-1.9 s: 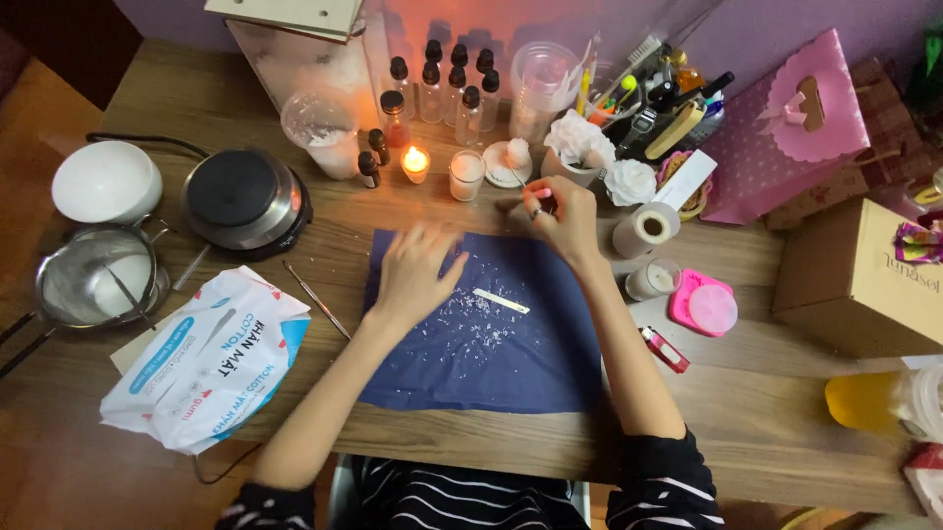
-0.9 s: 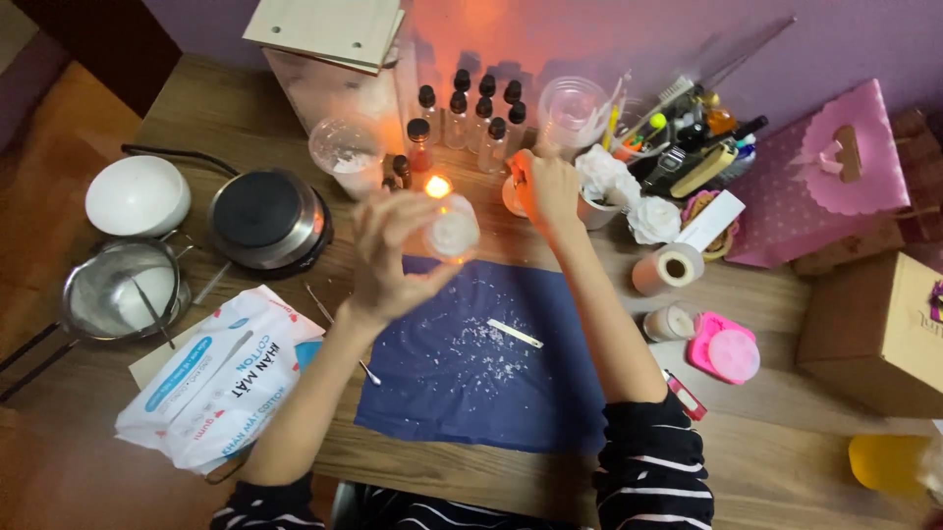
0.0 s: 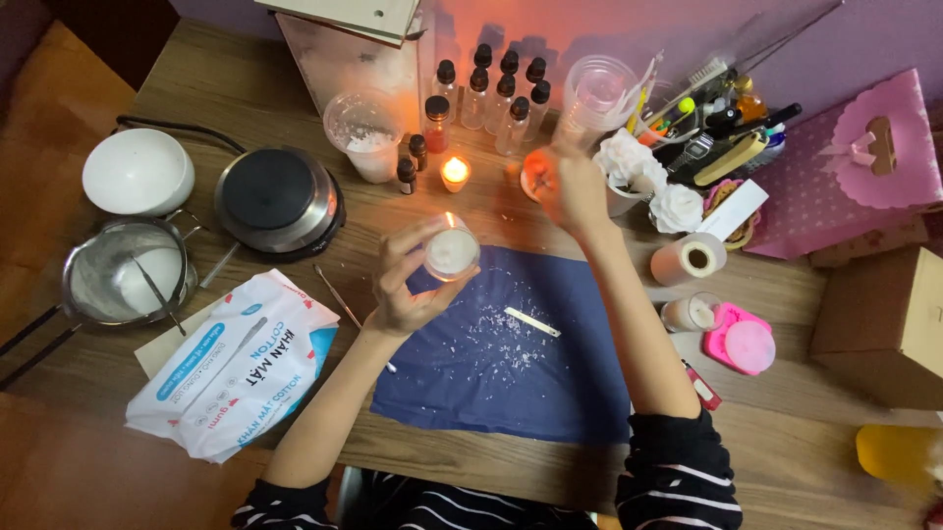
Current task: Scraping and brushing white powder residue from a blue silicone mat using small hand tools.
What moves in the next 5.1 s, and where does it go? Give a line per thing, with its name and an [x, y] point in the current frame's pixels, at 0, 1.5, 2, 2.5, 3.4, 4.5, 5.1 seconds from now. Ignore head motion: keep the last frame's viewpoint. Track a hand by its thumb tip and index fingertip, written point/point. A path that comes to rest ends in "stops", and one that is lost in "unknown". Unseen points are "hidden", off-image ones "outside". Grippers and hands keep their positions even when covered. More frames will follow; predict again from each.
white candle in a small glass: [451, 252] [438, 273] hidden hidden [519, 134] hidden [514, 170]
pink makeup brush: [541, 180] [568, 208] [566, 210] [562, 213] [557, 209] [591, 227] [566, 237]
left hand: [478, 260]/[431, 251] [421, 264]/[444, 251] unknown
right hand: [529, 182]/[531, 173] [559, 204]/[567, 208] [555, 205]/[565, 212] [548, 206]/[555, 214] [548, 207]/[550, 211] [573, 231]/[580, 228] [554, 229]/[561, 235]

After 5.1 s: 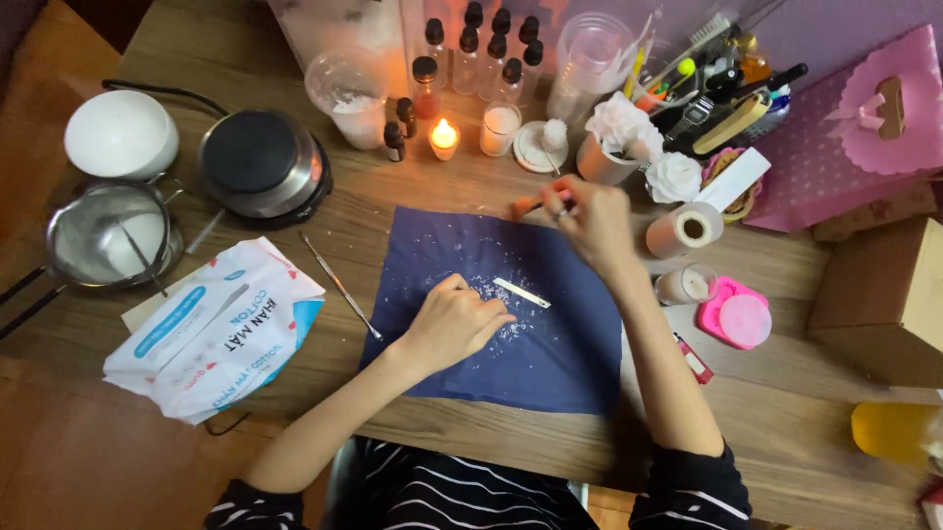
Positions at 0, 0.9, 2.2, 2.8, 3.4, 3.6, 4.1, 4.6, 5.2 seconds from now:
pink makeup brush: [554, 199] [547, 218] [594, 281] stops
thin metal scraping tool: [339, 286] [339, 286] [483, 326] [546, 302] [580, 247] [594, 216] [579, 213] stops
left hand: [509, 317]/[493, 318] [465, 254]/[462, 257] [497, 352]/[501, 356] [482, 283]/[476, 258] [441, 255]/[450, 275] [447, 259]/[455, 286] [451, 262]/[454, 288] [456, 267]/[457, 291] [460, 268]/[457, 291]
right hand: [543, 192]/[551, 199] [533, 216]/[536, 207] [515, 310]/[468, 331] [551, 296]/[547, 304] [604, 269]/[585, 250] [595, 224]/[592, 213] [582, 215]/[580, 215] stops

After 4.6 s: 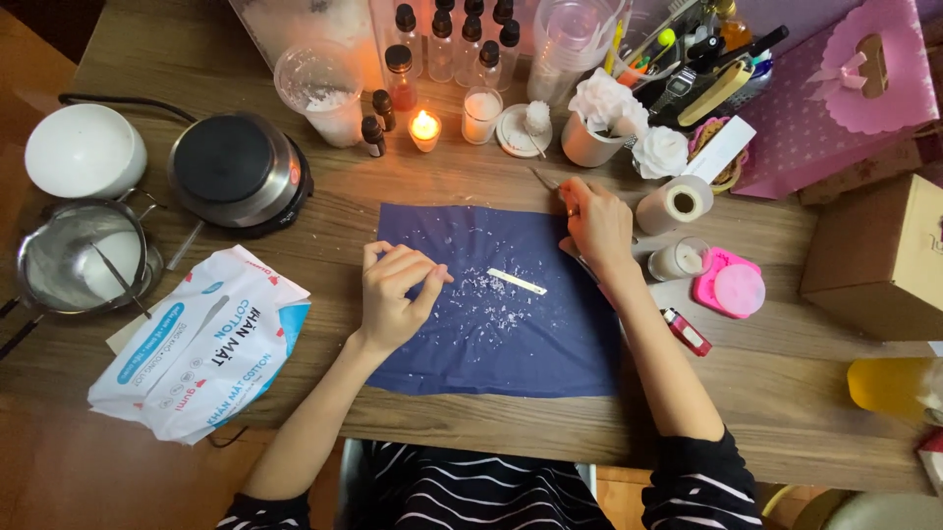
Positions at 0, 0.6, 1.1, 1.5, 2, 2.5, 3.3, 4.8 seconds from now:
thin metal scraping tool: [561, 194] [562, 194] [554, 196] [566, 192] [540, 195] [535, 191] [533, 185] [505, 204]
right hand: [576, 200]/[571, 203] [574, 200]/[571, 203] [570, 206]/[565, 206] [578, 208]/[572, 203] [552, 208]/[547, 203] [548, 200]/[541, 198] [544, 199]/[542, 197] [525, 230]/[514, 214]

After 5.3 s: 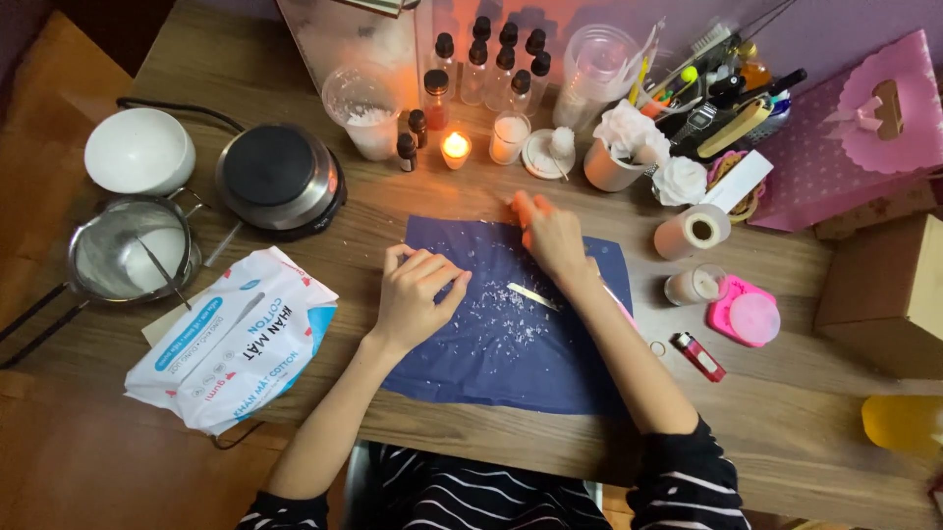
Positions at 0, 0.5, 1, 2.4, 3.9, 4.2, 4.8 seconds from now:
thin metal scraping tool: [514, 206] [488, 214] [481, 219] [447, 225] [449, 218] [451, 215] [458, 215]
left hand: [464, 273]/[459, 285] [463, 274]/[459, 282] [410, 285]/[421, 294] [355, 276]/[385, 286] stops
right hand: [531, 227]/[522, 215] [512, 235]/[500, 213] [493, 227]/[495, 227] [462, 231]/[462, 228] [466, 227]/[466, 224] [468, 228]/[467, 227] [477, 230]/[472, 227]

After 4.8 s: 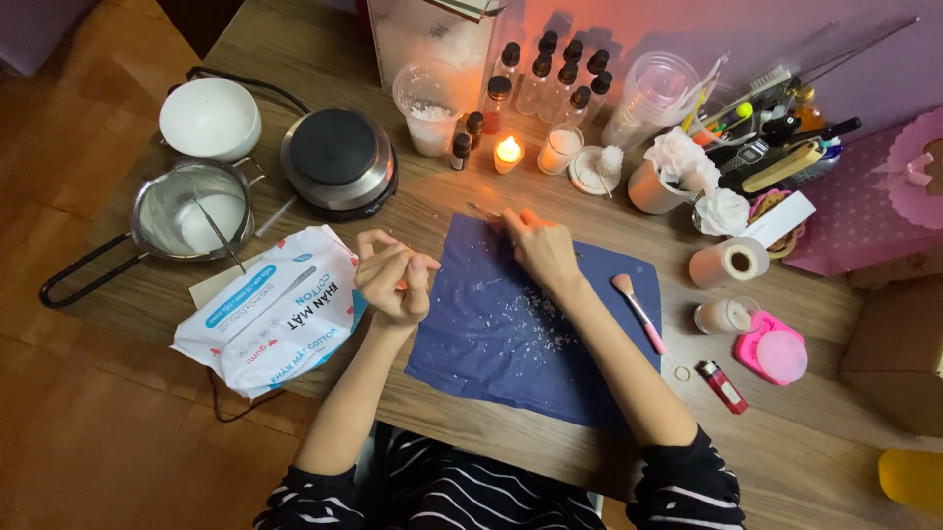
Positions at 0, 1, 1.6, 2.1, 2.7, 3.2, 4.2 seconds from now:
thin metal scraping tool: [500, 218] [474, 220] [468, 195] [464, 193] [461, 204] [463, 199] [456, 207]
left hand: [416, 256]/[436, 272] [387, 264]/[425, 267] stops
right hand: [516, 235]/[512, 231] [489, 229]/[486, 227] [481, 205]/[478, 201] [480, 208]/[477, 206] [477, 215]/[475, 210] [478, 206]/[478, 208] [476, 216]/[472, 209]

